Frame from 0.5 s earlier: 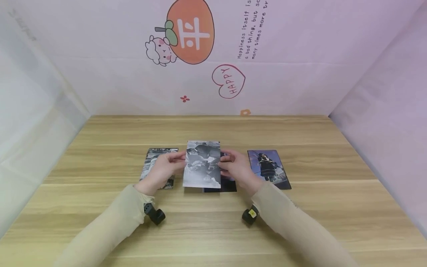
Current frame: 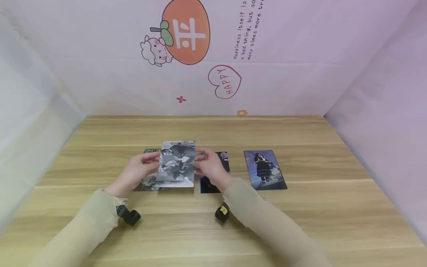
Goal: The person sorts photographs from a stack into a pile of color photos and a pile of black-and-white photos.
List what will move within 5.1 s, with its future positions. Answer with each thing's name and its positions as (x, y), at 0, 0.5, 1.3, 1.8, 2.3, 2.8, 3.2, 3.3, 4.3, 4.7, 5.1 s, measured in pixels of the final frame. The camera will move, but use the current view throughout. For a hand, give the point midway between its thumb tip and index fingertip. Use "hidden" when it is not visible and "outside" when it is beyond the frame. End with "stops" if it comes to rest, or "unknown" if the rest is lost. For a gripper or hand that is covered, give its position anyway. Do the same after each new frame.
black-and-white photo of people: (176, 164) (159, 166) (155, 169) stops
left hand: (165, 158) (148, 161) (145, 164) (145, 165) (145, 164) (153, 158) (171, 160) (173, 160) (203, 166) stops
right hand: (198, 156) (180, 158) (175, 162) (174, 163) (174, 164) (182, 159) (198, 166) (201, 166) (232, 165) stops

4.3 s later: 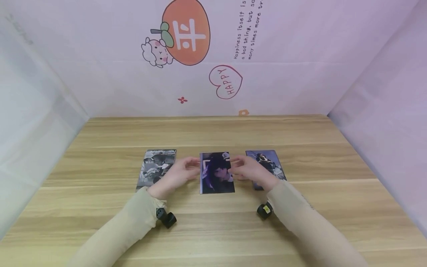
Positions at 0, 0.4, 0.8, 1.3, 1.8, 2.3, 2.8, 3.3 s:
dark purple color portrait photo: (217, 173) (216, 173) (218, 172) (220, 171) (226, 170) (240, 169) (254, 168) (266, 168)
left hand: (205, 166) (205, 166) (207, 166) (207, 165) (213, 167) (229, 166) (242, 166) (252, 164)
right hand: (233, 165) (237, 165) (235, 164) (239, 162) (243, 164) (258, 162) (271, 163) (280, 163)

